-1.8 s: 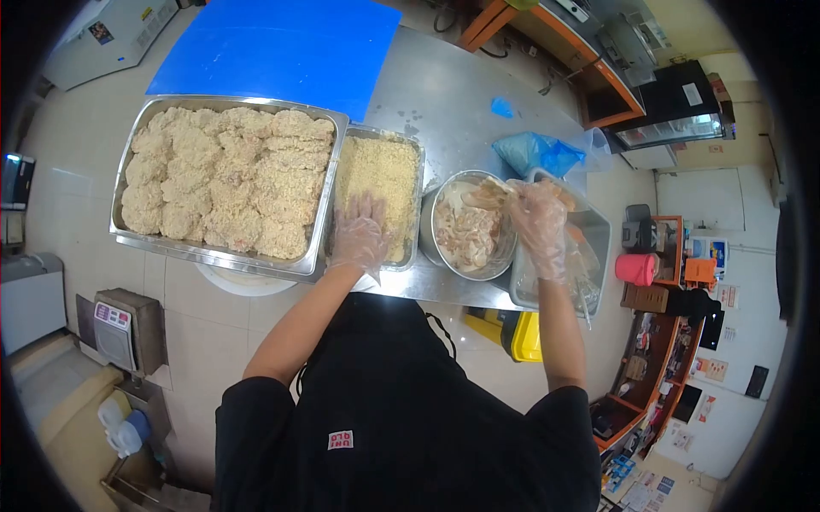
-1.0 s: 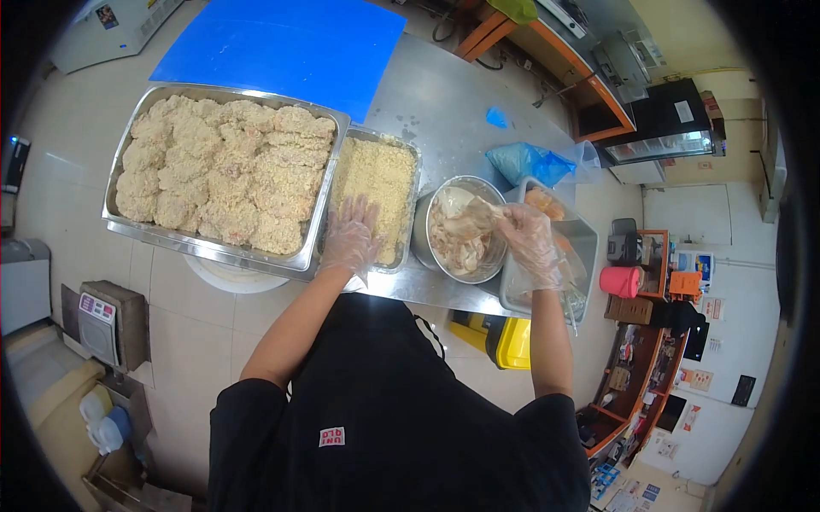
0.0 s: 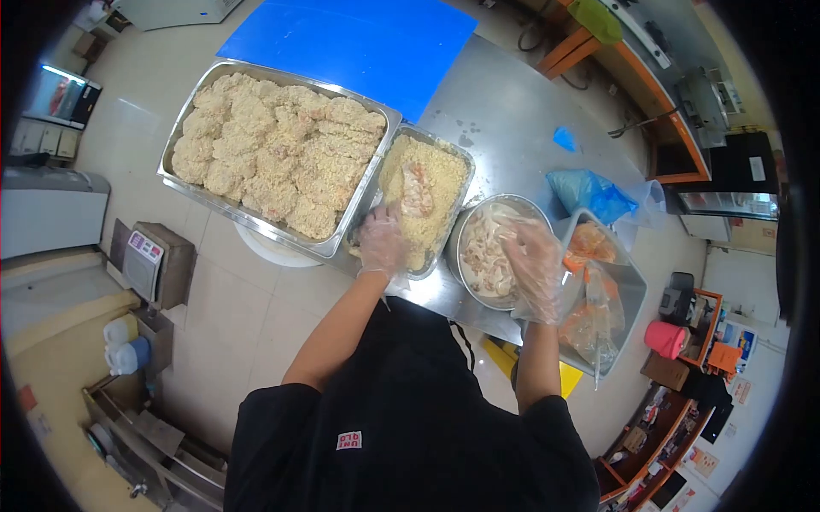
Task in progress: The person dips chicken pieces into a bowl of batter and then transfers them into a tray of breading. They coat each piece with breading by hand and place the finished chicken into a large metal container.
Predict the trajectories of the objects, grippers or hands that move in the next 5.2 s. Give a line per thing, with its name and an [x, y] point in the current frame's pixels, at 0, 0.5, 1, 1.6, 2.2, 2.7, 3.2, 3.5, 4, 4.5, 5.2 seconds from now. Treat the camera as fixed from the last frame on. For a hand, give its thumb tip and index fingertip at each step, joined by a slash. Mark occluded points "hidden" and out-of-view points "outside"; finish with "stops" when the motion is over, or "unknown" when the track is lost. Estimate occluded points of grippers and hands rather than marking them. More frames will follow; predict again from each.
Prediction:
chicken piece: [415, 189] [415, 189] [415, 189] [415, 189] [417, 198] [416, 180] [432, 186] [422, 202] [392, 182] [414, 204] [222, 74]
left hand: [410, 242]/[390, 205] [400, 248]/[383, 209] [392, 218]/[382, 198] [426, 222]/[406, 188] [417, 215]/[426, 186] [417, 191]/[421, 163] [434, 193]/[438, 175] [430, 209]/[430, 190] [396, 189]/[394, 175] [402, 211]/[412, 191] [215, 67]/[213, 57]
right hand: [504, 239]/[508, 222] [506, 250]/[506, 232] [499, 252]/[497, 234] [495, 250]/[494, 233] [501, 252]/[499, 234] [508, 251]/[507, 233] [507, 254]/[504, 239] [500, 256]/[499, 240] [501, 255]/[499, 238] [506, 255]/[504, 238] [521, 235]/[517, 217]

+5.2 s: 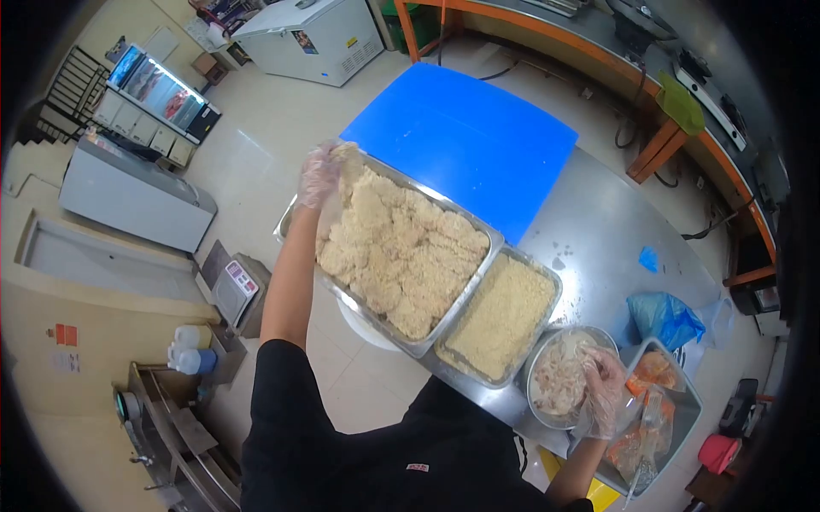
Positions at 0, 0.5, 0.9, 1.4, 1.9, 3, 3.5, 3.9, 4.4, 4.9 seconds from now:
left hand: [340, 159]/[338, 147] [351, 164]/[339, 154] [345, 164]/[337, 157] [544, 330]/[558, 311] [485, 355]/[499, 329] [486, 347]/[494, 330] [485, 347]/[494, 329] [485, 347]/[494, 331] [493, 335]/[497, 309] [535, 314]/[544, 294]
right hand: [586, 367]/[585, 351] [570, 371]/[573, 352] [596, 395]/[600, 377] [572, 375]/[576, 362] [572, 370]/[571, 375] [583, 366]/[585, 370] [581, 367]/[588, 364] [599, 369]/[601, 368] [564, 393]/[570, 391] [589, 395]/[597, 385]

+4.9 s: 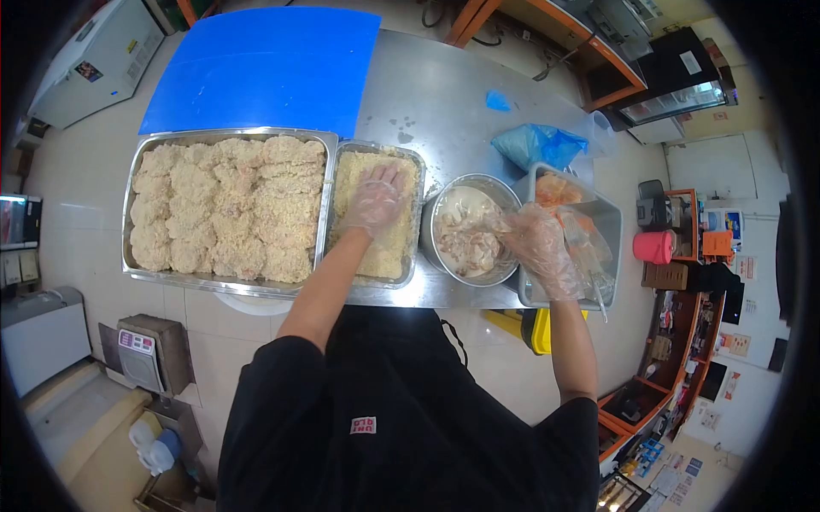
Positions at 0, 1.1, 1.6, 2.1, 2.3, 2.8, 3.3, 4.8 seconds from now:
chicken piece: [487, 225] [473, 196] [376, 206] [384, 200] stops
left hand: [406, 192]/[404, 170] [384, 246]/[369, 210] [364, 236]/[335, 218] [391, 265]/[360, 236] [373, 254]/[351, 233] [387, 238]/[360, 218] [378, 228]/[349, 206] [376, 217]/[387, 186]
right hand: [508, 236]/[510, 224] [501, 191]/[504, 179] [404, 236]/[405, 224] [485, 219]/[481, 204] [479, 222]/[473, 208] [478, 225]/[473, 212] stops

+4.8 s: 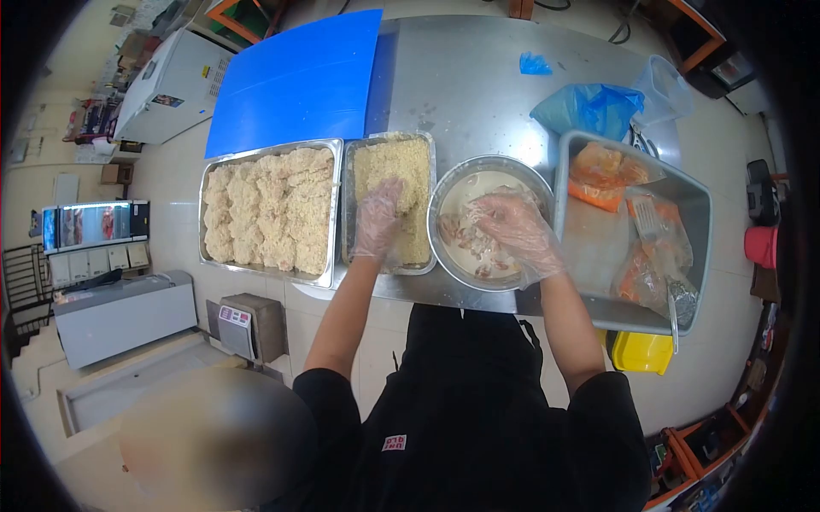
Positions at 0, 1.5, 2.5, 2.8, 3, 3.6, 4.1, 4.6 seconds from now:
chicken piece: [404, 195] [388, 203] [382, 209] [324, 209] [268, 224] [303, 260] stops
left hand: [395, 212]/[401, 180] [396, 206]/[396, 184] [379, 206]/[372, 198] [322, 215]/[317, 199] [268, 227]/[259, 212] [314, 266]/[298, 254] [303, 263]/[292, 244] [416, 233]/[412, 205]
right hand: [479, 220]/[474, 209] [481, 222]/[474, 208] [484, 218]/[480, 202] [486, 221]/[479, 205] [480, 220]/[477, 203] [482, 220]/[479, 204] [486, 212]/[484, 196] [450, 235]/[446, 223]

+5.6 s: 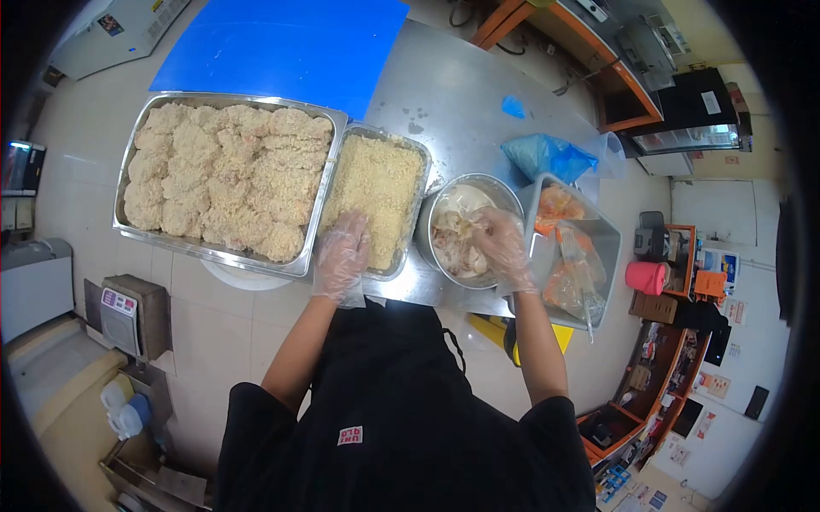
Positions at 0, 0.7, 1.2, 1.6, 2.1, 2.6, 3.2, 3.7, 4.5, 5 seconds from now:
chicken piece: hidden hidden hidden hidden hidden [475, 220] [468, 193] [382, 186] stops
left hand: [364, 238]/[362, 217] [363, 238]/[361, 218] [406, 203]/[408, 176] [397, 203]/[389, 172] [389, 232]/[389, 200] [366, 243]/[359, 212] [366, 239]/[358, 211] [364, 216]/[342, 192] [385, 214]/[377, 191] [373, 247]/[361, 220]
right hand: [480, 231]/[477, 218] [441, 244]/[437, 234] [468, 212]/[469, 202] [482, 203]/[491, 196] [442, 238]/[440, 230] [475, 218]/[478, 209] [499, 190]/[504, 191] [417, 231]/[412, 212] [488, 243]/[483, 229] [478, 245]/[475, 232]

